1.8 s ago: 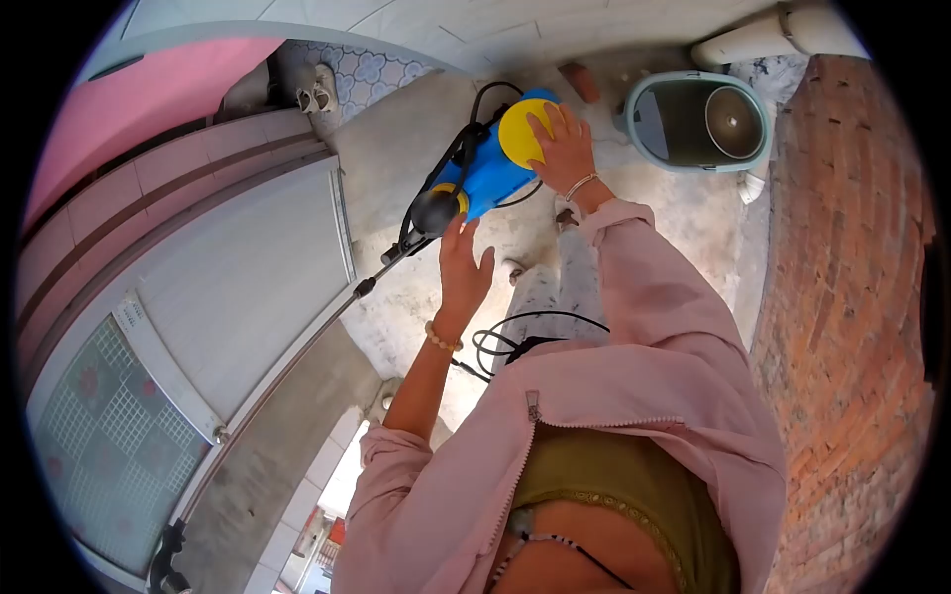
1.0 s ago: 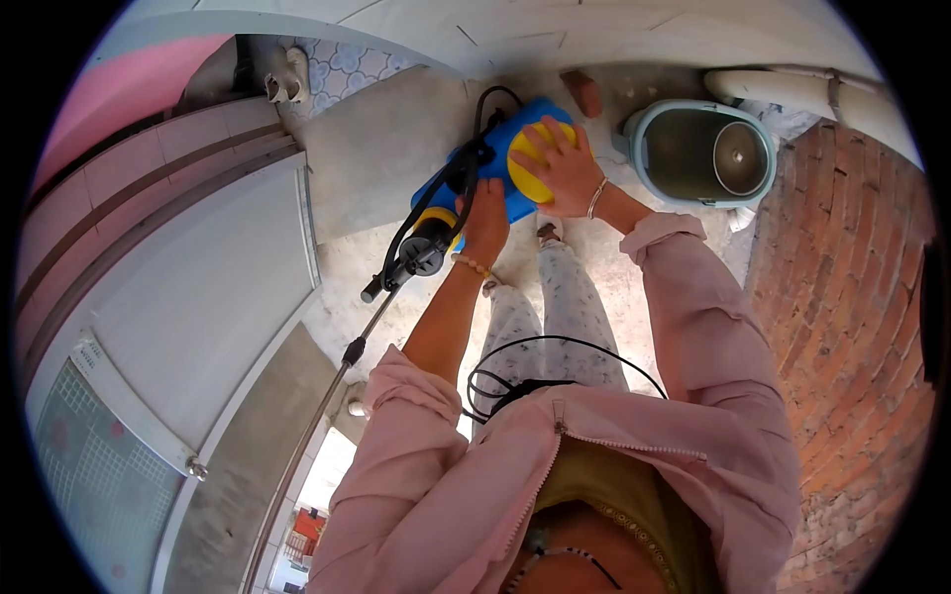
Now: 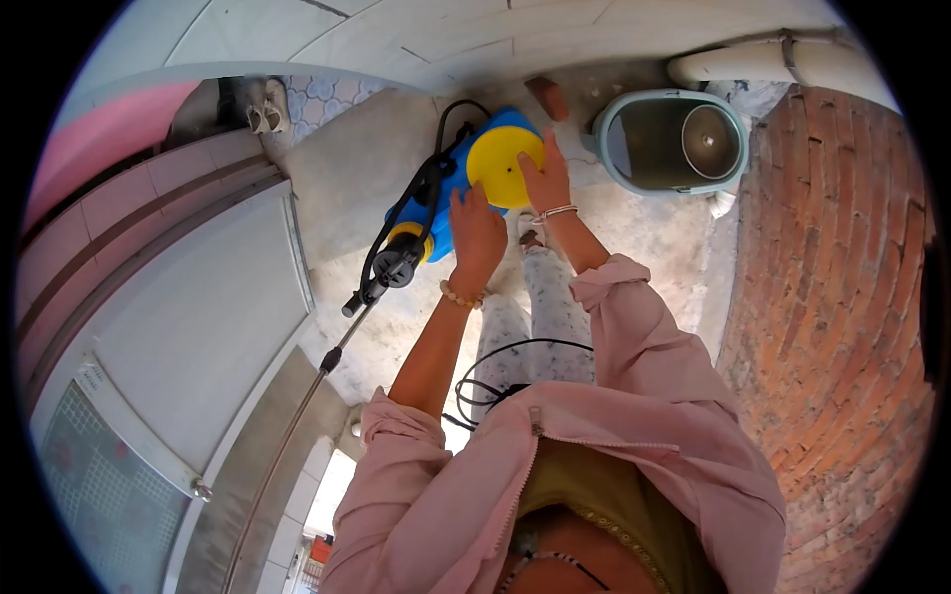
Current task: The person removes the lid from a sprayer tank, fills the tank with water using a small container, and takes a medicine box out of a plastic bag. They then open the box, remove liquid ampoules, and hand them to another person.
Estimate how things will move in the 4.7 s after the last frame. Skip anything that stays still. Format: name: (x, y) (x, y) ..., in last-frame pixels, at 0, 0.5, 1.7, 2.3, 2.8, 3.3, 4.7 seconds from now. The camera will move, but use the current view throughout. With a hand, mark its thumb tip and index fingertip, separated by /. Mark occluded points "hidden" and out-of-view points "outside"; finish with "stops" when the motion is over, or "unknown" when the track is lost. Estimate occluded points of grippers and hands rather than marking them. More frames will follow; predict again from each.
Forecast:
yellow round sprayer lid: (507, 166) (511, 168) (516, 165) (517, 164) (518, 173) (518, 277) (454, 549)
left hand: (494, 212)/(484, 182) (490, 212)/(486, 186) (500, 177)/(486, 147) (498, 169)/(482, 142) (495, 174)/(479, 147) (504, 305)/(496, 294) (464, 530)/(464, 529)
right hand: (522, 157)/(543, 129) (549, 157)/(565, 134) (560, 172)/(577, 155) (551, 151)/(564, 134) (555, 185)/(558, 175) (562, 233)/(544, 226) (424, 428)/(424, 421)

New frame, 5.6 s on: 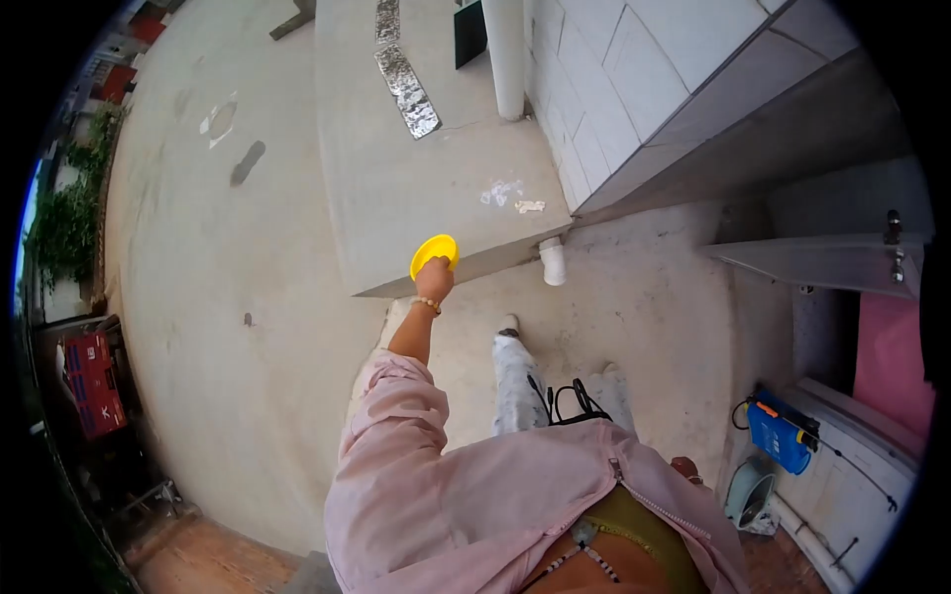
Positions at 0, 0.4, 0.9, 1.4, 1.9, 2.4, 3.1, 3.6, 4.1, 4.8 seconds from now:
yellow round sprayer lid: (434, 257) (470, 217) (496, 243) hidden hidden hidden hidden hidden hidden hidden
left hand: (447, 269)/(447, 267) (460, 233)/(459, 231) (546, 317)/(545, 305) (727, 430)/(730, 421) (769, 488)/(769, 483) (783, 508)/(782, 504) (768, 484)/(768, 478) (765, 469)/(766, 464) (770, 472)/(772, 467) (769, 477)/(771, 473)
right hand: (673, 462)/(672, 459) (645, 523)/(644, 522) (611, 544)/(608, 541) (677, 559)/(676, 555) (673, 578)/(671, 576) (726, 569)/(725, 566) (748, 533)/(744, 533) (751, 524)/(746, 525) (742, 526)/(737, 528) (729, 525)/(724, 526)

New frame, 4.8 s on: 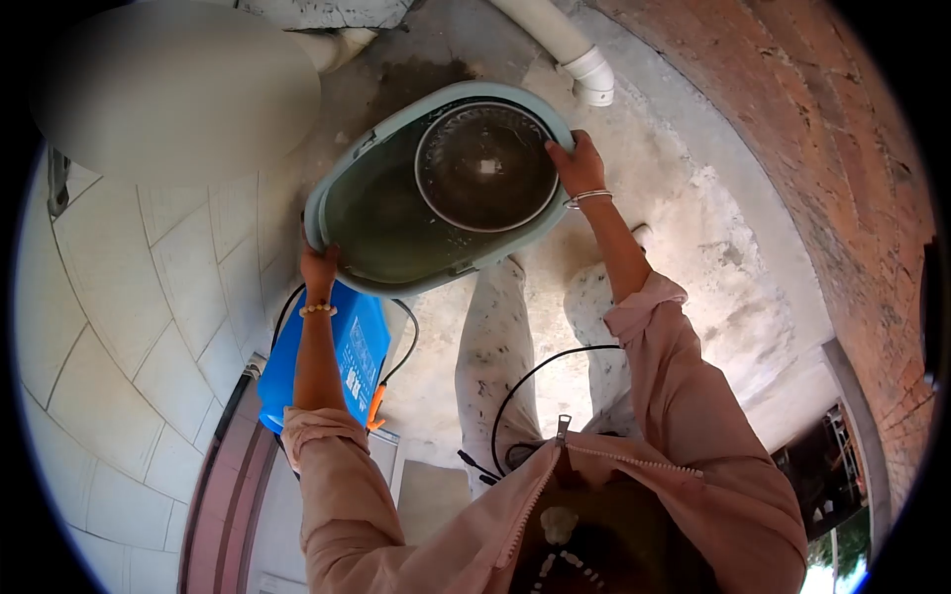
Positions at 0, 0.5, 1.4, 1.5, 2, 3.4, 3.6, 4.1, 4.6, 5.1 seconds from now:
blue backpack sprayer tank: (327, 361) (327, 361) (327, 361) (327, 361) (327, 361) (327, 361) (327, 361) (330, 367) (358, 414) (433, 478)
pale green mop bucket: (441, 189) (462, 204) (615, 217) (623, 207) (620, 185) stops
translucent white filter basket: (284, 425) (284, 425) (284, 425) (284, 425) (284, 425) (284, 425) (284, 425) (290, 412) (338, 515) (407, 591)
left hand: (333, 241)/(322, 233) (342, 230)/(335, 220) (516, 201)/(505, 195) (538, 183)/(526, 174) (545, 151)/(531, 143) (387, 493)/(361, 490) (342, 487)/(319, 483) (318, 451)/(305, 444) (345, 528)/(336, 526) (365, 566)/(357, 568)
right hand: (547, 141)/(565, 137) (586, 207)/(597, 201) (730, 241)/(713, 242) (730, 238)/(713, 236) (723, 215)/(706, 213) (683, 330)/(685, 332) (607, 387)/(604, 377) (621, 403)/(621, 387) (584, 401)/(582, 382) (405, 401)/(377, 369)

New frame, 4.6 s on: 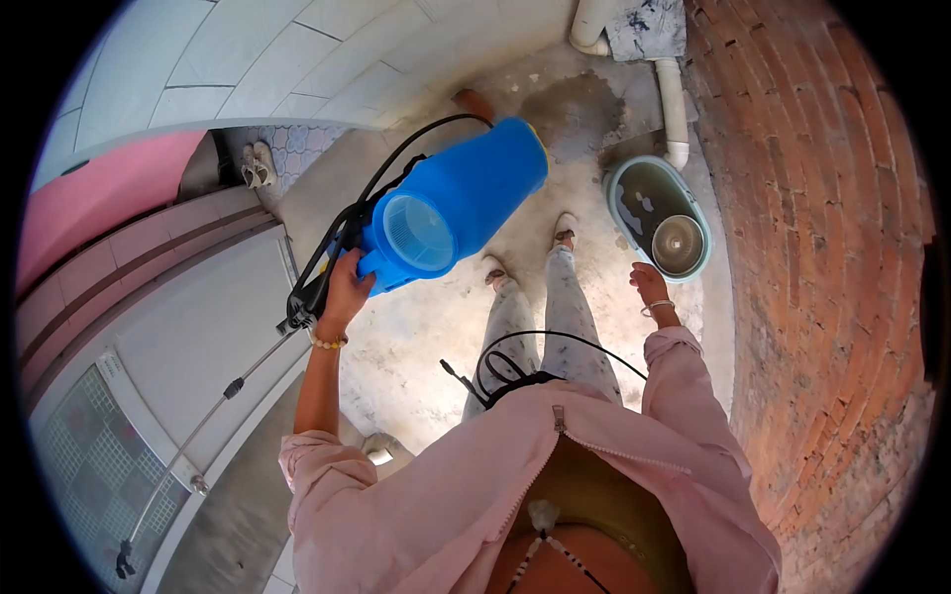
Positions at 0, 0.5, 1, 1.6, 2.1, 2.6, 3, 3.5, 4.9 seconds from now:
blue backpack sprayer tank: (446, 208) (489, 282) (474, 279) (475, 208) (527, 178) (575, 106) (573, 96) (578, 97) (499, 119)
translucent white filter basket: (418, 232) (478, 321) (498, 333) (439, 220) (574, 178) (613, 79) (609, 53) (627, 63) (532, 81)
left hand: (372, 272)/(368, 262) (394, 304)/(399, 290) (398, 300)/(407, 287) (387, 249)/(384, 241) (489, 180)/(494, 165) (553, 109)/(553, 91) (563, 88)/(559, 64) (579, 87)/(574, 71) (483, 117)/(476, 106)
right hand: (635, 273)/(633, 267) (587, 174)/(585, 150) (567, 211)/(566, 201) (606, 204)/(603, 208) (636, 206)/(649, 191) (712, 198)/(709, 185) (712, 203)/(708, 191) (707, 211)/(705, 200) (542, 102)/(558, 114)

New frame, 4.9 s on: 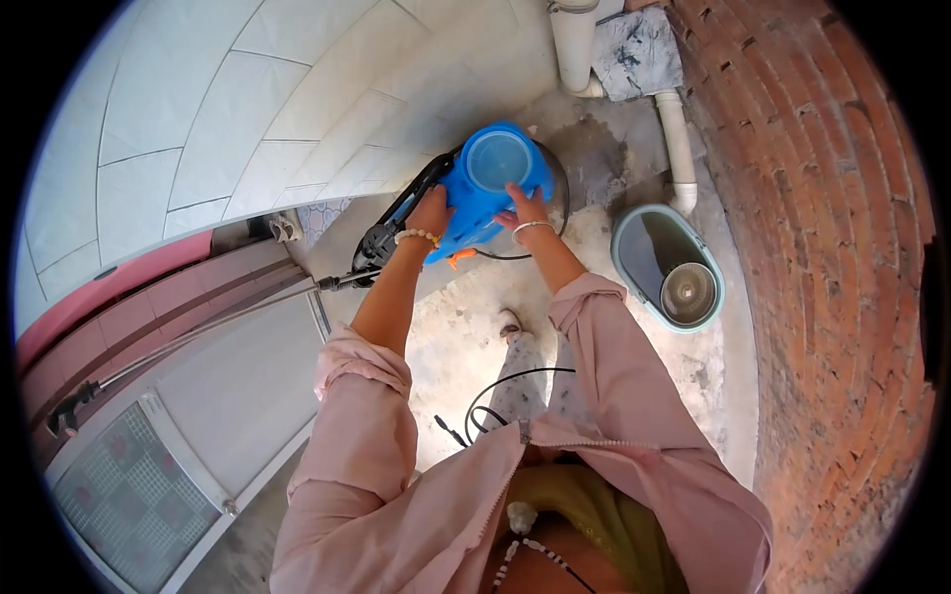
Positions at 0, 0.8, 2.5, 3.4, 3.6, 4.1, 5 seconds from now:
blue backpack sprayer tank: (483, 193) (479, 201) (478, 213) (478, 213) (478, 213) (473, 208) (497, 187)
translucent white filter basket: (498, 162) (493, 178) (412, 376) (359, 416) (351, 422) (348, 438) (361, 448)
left hand: (452, 208)/(445, 196) (452, 220)/(452, 210) (413, 390)/(413, 387) unknown
right hand: (507, 185)/(534, 188) (513, 201)/(511, 205) unknown

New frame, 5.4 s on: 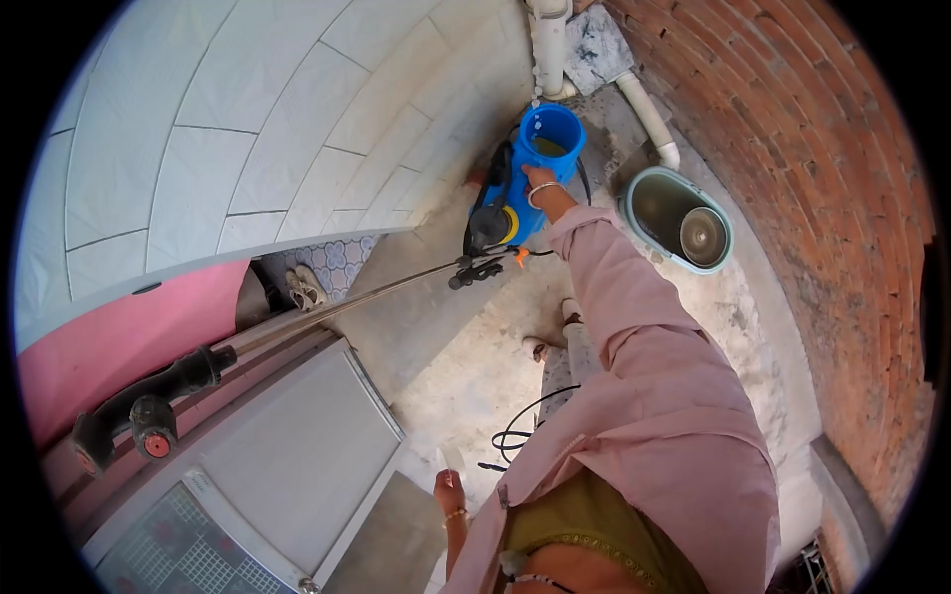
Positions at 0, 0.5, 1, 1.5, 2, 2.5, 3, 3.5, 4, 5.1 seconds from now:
translucent white filter basket: (449, 460) (450, 467) (466, 480) (491, 503) (540, 496) (584, 499) (632, 500) stops
left hand: (454, 473)/(450, 472) (459, 475)/(457, 475) (473, 485)/(471, 486) (497, 505)/(498, 507) (543, 499)/(546, 499) unknown
right hand: (521, 165)/(525, 172) (576, 229)/(574, 230) (646, 293)/(645, 292) (658, 283)/(655, 283) unknown

